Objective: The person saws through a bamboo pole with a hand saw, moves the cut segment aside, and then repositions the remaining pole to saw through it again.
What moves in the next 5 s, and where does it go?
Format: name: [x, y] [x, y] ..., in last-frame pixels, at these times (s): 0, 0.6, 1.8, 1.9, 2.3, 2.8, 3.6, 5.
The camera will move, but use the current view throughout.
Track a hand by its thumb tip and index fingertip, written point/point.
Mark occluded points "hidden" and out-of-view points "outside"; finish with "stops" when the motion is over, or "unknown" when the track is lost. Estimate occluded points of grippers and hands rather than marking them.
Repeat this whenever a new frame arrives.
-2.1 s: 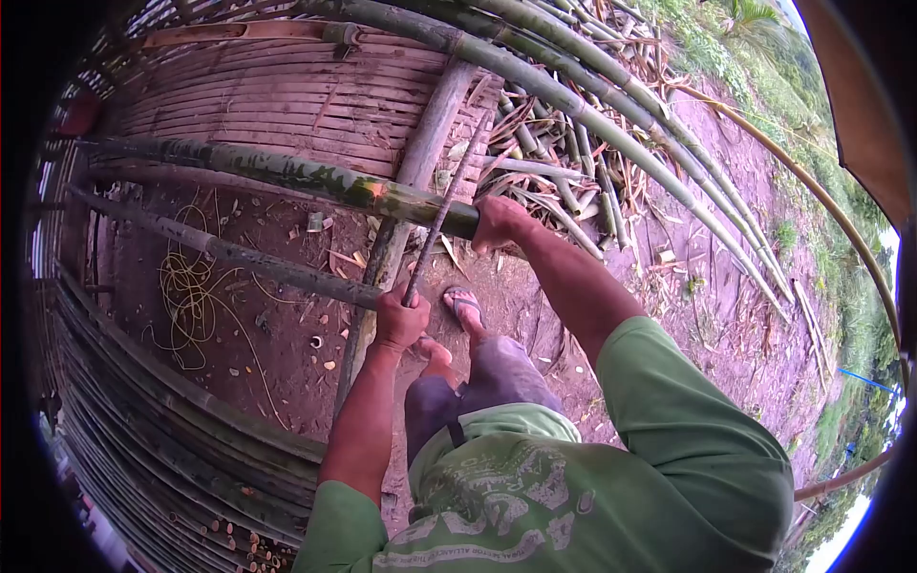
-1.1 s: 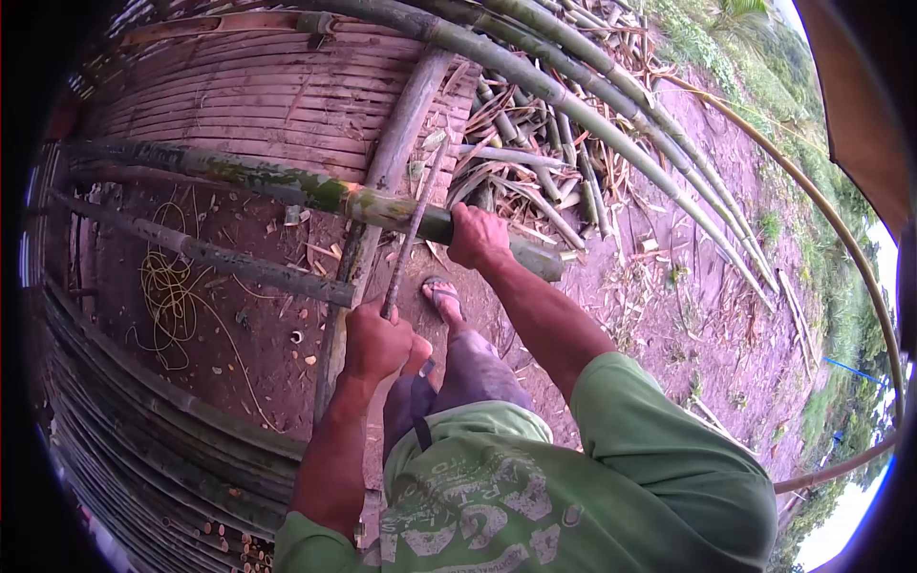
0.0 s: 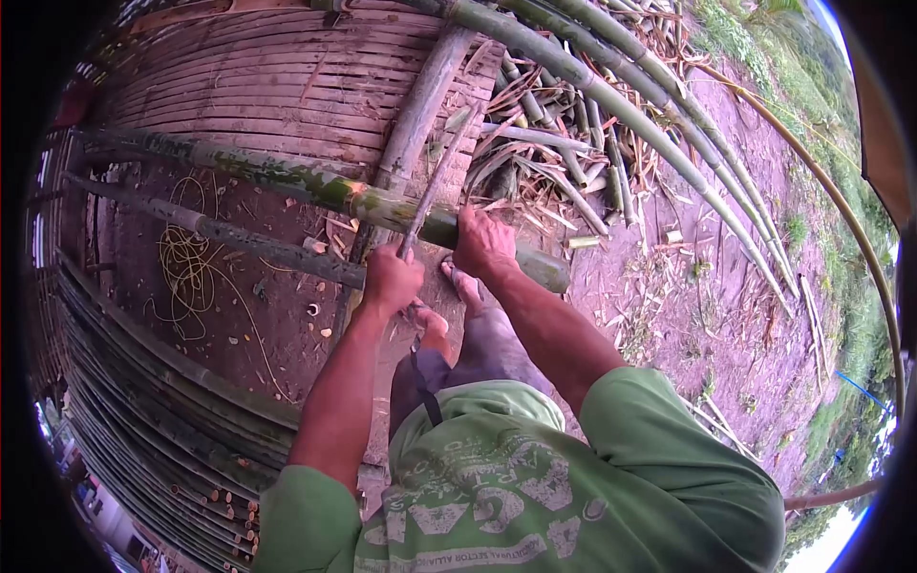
bow saw with orange blade: [437, 179] [448, 150] [433, 178] [433, 181] [406, 272] [439, 199] [398, 312] [372, 304]
mottled dark green bamboo pole: [284, 176] [282, 173] [265, 169] [265, 170] [281, 163] [268, 190] [259, 194] [205, 140]
short bamboo offcut: [516, 258] [527, 244] [492, 229] [518, 233] [524, 239] [511, 268] [451, 251] [727, 175]
left hand: [411, 263]/[405, 268] [427, 237]/[420, 245] [415, 266]/[400, 279] [414, 265]/[406, 274] [382, 379]/[378, 389] [415, 283]/[410, 286] [366, 400]/[362, 406] [372, 421]/[362, 432]
right hand: [467, 243]/[470, 225] [476, 235]/[480, 215] [475, 242]/[478, 216] [468, 238]/[475, 210] [481, 229]/[482, 214] [466, 262]/[469, 241] [455, 275]/[467, 255] [708, 191]/[736, 184]

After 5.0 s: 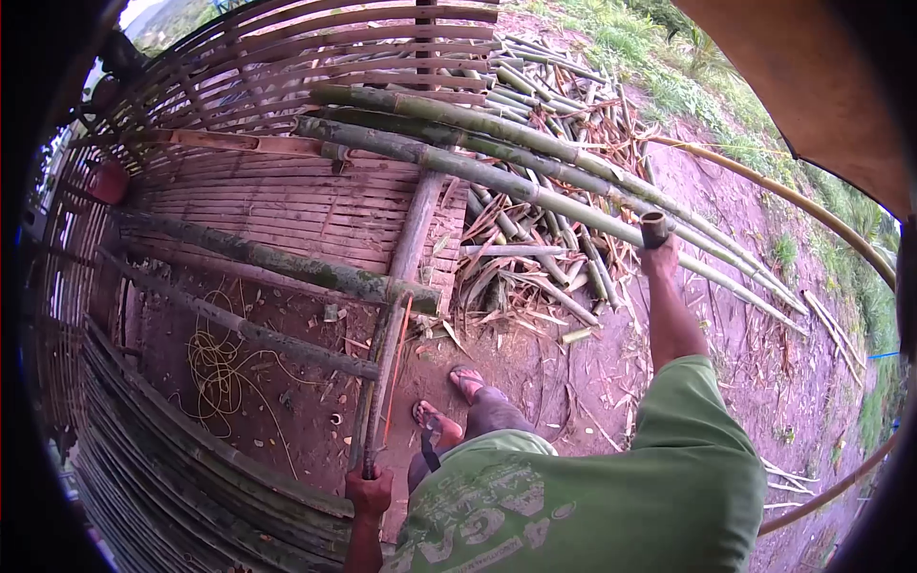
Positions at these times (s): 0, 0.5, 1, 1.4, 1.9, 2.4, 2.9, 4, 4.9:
bow saw with orange blade: [384, 380] [330, 444] [310, 526] [321, 544] [335, 571] outside [368, 511] [372, 427] [354, 428]
mottled dark green bamboo pole: [265, 256] [227, 262] [215, 401] [202, 401] [205, 474] [231, 529] hidden hidden hidden
long gray-green bamboo pole: [552, 199] [552, 199] [552, 199] [552, 199] [552, 199] [552, 199] [552, 199] [438, 297] [315, 304]
left hand: [385, 468]/[377, 478] [385, 512]/[385, 527] [386, 572]/outside outside outside outside [423, 560]/[417, 569] [421, 479]/[417, 489] [395, 483]/[392, 493]
right hand: [642, 251]/[665, 235] [419, 320]/[406, 281] [416, 485]/[407, 445] [429, 454]/[415, 416] [421, 476]/[397, 441] [386, 569]/[358, 559] [566, 365]/[577, 343] [567, 332]/[563, 312] [434, 322]/[426, 269]

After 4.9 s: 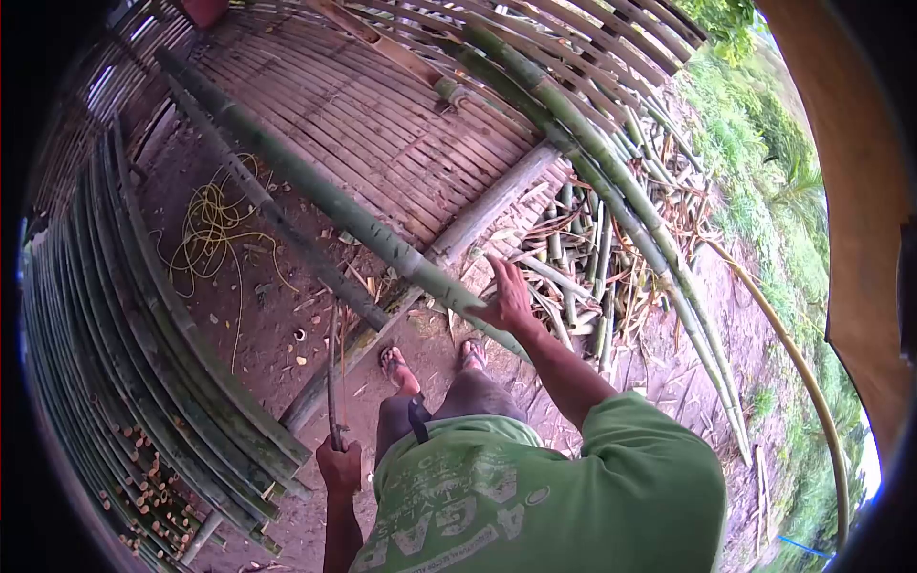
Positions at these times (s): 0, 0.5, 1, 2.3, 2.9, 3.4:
bow saw with orange blade: [335, 370] [352, 366] [346, 364] [324, 360] [314, 360] [267, 352]
long gray-green bamboo pole: [365, 229] [396, 230] [305, 197] [287, 214] [263, 200] [249, 206]
left hand: [351, 443]/[343, 451] [372, 435]/[365, 440] [380, 430]/[370, 433] [348, 414]/[339, 414] [329, 414]/[321, 412] [287, 429]/[277, 437]
right hand: [469, 309]/[491, 255] [563, 384]/[566, 369] [507, 358]/[521, 309] [498, 411]/[506, 387] [453, 363]/[466, 340] [453, 362]/[468, 333]

